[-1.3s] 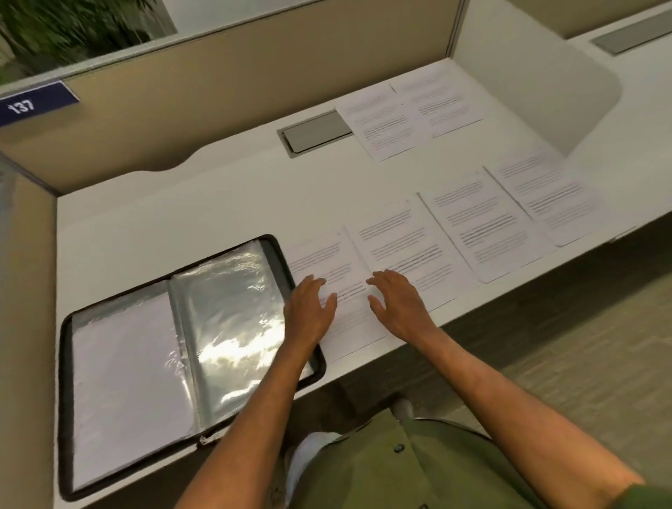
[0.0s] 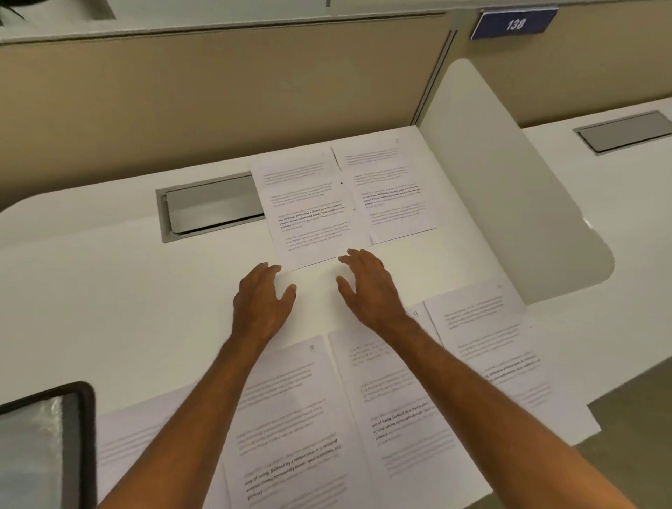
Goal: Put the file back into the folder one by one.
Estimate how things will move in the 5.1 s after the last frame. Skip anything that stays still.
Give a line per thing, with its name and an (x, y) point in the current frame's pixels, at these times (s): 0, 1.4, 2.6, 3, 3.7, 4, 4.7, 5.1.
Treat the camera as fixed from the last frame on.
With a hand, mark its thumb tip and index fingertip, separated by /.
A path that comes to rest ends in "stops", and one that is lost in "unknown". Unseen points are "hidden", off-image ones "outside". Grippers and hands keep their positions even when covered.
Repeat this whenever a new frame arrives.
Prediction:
printed sheet numbered 5: (308, 207) (306, 231) (53, 499) (24, 507) (26, 451) (61, 424) (88, 416) (85, 393)
clear plastic sleeve: (32, 457) (32, 457) (32, 457) (32, 457) (32, 457) (32, 457) outside outside
left hand: (291, 286)/(276, 268) (277, 283)/(283, 269) outside outside outside outside outside outside
right hand: (341, 278)/(344, 259) (356, 270)/(362, 251) outside outside outside/(27, 491) (17, 501)/(59, 464) (30, 481)/(70, 448) (25, 453)/(52, 429)

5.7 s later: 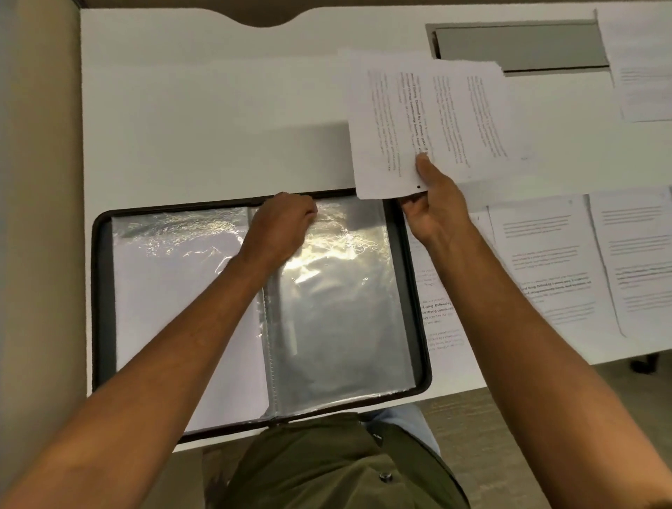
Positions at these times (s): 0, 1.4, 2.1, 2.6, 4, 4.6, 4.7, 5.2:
printed sheet numbered 5: (434, 124) (337, 118) (336, 129) (320, 149) (320, 223) (325, 246) (325, 255) (328, 283)
clear plastic sleeve: (336, 306) (339, 295) (335, 292) (328, 284) (326, 282) (327, 284) (327, 284) (326, 279)
left hand: (311, 215)/(311, 224) (302, 198)/(305, 207) (261, 190)/(254, 205) (251, 171)/(260, 176) (273, 179)/(270, 189) (275, 193)/(260, 202) (274, 188)/(263, 196) (283, 197)/(280, 198)
right hand: (409, 161)/(411, 159) (349, 169)/(351, 152) (352, 171)/(346, 156) (345, 186)/(335, 168) (337, 173)/(346, 175) (332, 174)/(334, 178) (334, 181)/(337, 183) (335, 210)/(341, 205)

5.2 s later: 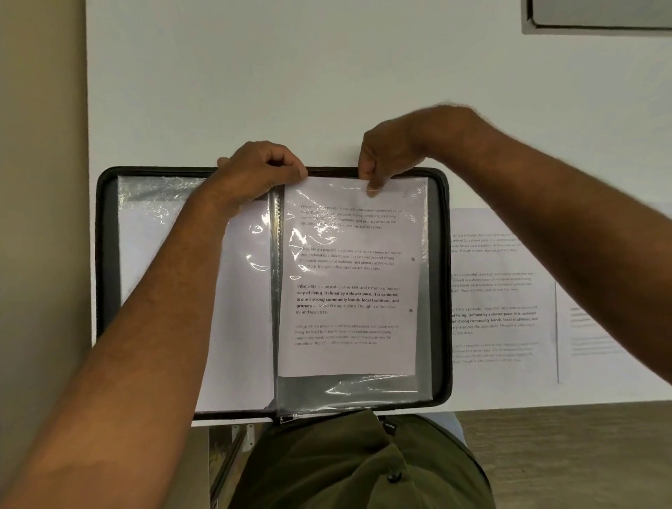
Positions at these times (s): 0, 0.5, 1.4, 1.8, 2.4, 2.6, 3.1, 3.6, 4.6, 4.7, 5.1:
printed sheet numbered 5: (351, 275) (341, 282) (347, 309) (350, 309) (351, 314) (352, 316) (356, 329) (289, 332) (194, 324) stops
clear plastic sleeve: (353, 292) (344, 297) (349, 296) (354, 293) (350, 291) (349, 295) (356, 311) (287, 310) (193, 312) stops
left hand: (311, 174)/(307, 173) (313, 186)/(300, 181) (310, 174)/(304, 174) (312, 178)/(305, 178) (330, 308)/(309, 259) (335, 340)/(313, 291) (398, 440)/(367, 373) (241, 424)/(243, 414) (205, 415)/(204, 389) (228, 403)/(232, 378) (382, 362)/(384, 336)
right hand: (370, 194)/(378, 187) (350, 203)/(364, 194) (351, 230)/(349, 225) (345, 190)/(371, 210) (413, 269)/(442, 234) (413, 316)/(431, 285) (402, 404)/(386, 389) (317, 471)/(293, 443) (248, 434)/(238, 396) (265, 431)/(257, 394) (459, 405)/(473, 365)

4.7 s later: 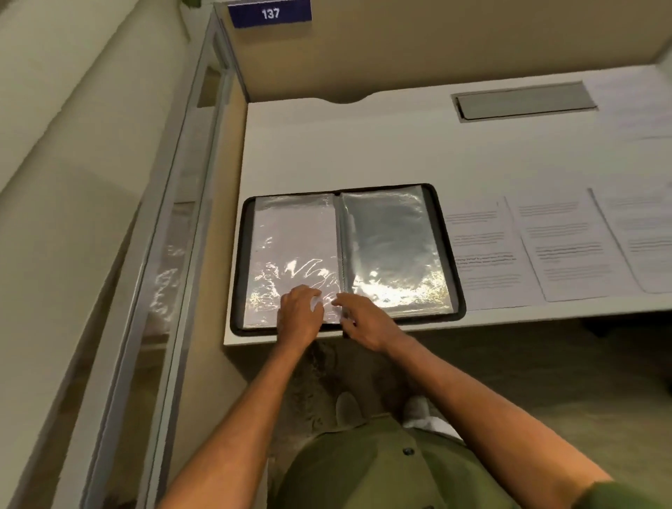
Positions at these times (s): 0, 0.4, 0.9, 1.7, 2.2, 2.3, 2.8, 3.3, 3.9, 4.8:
printed sheet numbered 6: (633, 103) (633, 103) (633, 103) (633, 103) (633, 103) (633, 103) (632, 104) (633, 105) (643, 113) (535, 181)
left hand: (317, 301)/(318, 292) (410, 266)/(409, 256) (564, 235)/(553, 218) (620, 152)/(614, 140) (638, 135)/(624, 128) (637, 132)/(620, 126) (640, 109)/(610, 104) (637, 104)/(634, 107) (638, 115)/(638, 115) (506, 197)/(506, 196)
right hand: (341, 317)/(334, 299) (461, 279)/(466, 261) (612, 243)/(619, 225) outside outside outside outside outside outside (574, 183)/(567, 183)

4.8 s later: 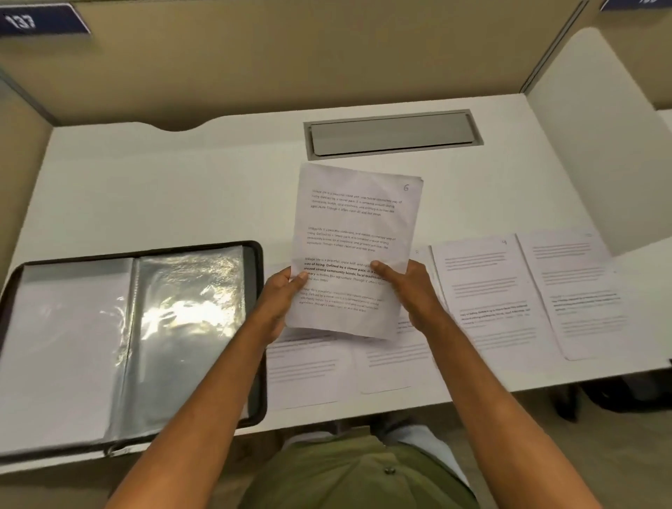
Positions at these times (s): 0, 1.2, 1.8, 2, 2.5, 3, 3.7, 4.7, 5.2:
printed sheet numbered 6: (352, 250) (239, 249) (260, 242) (264, 218) (276, 199) (257, 185) (206, 183) (189, 192) (186, 208)
clear plastic sleeve: (184, 341) (184, 341) (180, 342) (173, 340) (169, 336) (170, 336) (165, 333) (165, 332) (171, 331)
left hand: (306, 277)/(312, 271) (156, 273)/(160, 256) (170, 287)/(171, 283) (164, 282)/(164, 281) (172, 259)/(172, 256) (174, 265)/(173, 268) (172, 256)/(171, 258) (167, 248)/(168, 252) (137, 243)/(141, 237)
right hand: (373, 266)/(375, 259) (244, 272)/(263, 260) (258, 269)/(277, 261) (260, 252)/(284, 245) (269, 228)/(271, 226) (247, 213)/(264, 216) (220, 216)/(233, 207) (211, 214)/(216, 206) (211, 225)/(213, 218)

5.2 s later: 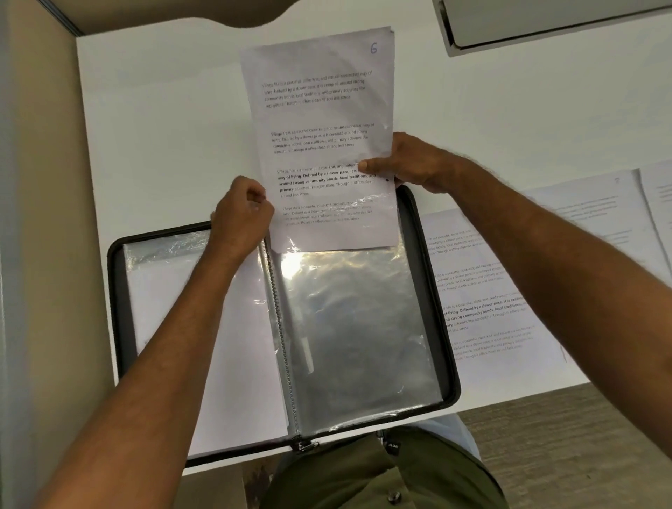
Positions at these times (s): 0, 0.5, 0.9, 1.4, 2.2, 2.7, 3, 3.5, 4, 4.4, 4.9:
printed sheet numbered 6: (328, 145) (326, 197) (334, 227) (340, 255) (350, 303) (352, 320) (348, 327) (357, 323) (357, 323) (355, 321) (330, 349)
clear plastic sleeve: (355, 317) (354, 314) (352, 310) (351, 314) (350, 314) (348, 312) (343, 317) (354, 317) (352, 323) (358, 338) (351, 428)
left hand: (263, 202)/(265, 193) (273, 191)/(269, 204) (276, 187)/(274, 199) (280, 199)/(274, 206) (296, 223)/(289, 225) (296, 224)/(289, 225) (296, 224)/(290, 225) (300, 231)/(290, 218) (323, 330)/(302, 288) (348, 382)/(325, 340) (370, 439)/(321, 384)
right hand: (359, 167)/(354, 156) (350, 171)/(346, 166) (352, 196)/(351, 185) (347, 178)/(349, 180) (359, 231)/(365, 211) (358, 233)/(368, 227) (359, 235)/(367, 233) (365, 217)/(381, 214) (398, 301)/(413, 263) (416, 362)/(404, 353) (361, 460)/(339, 417)

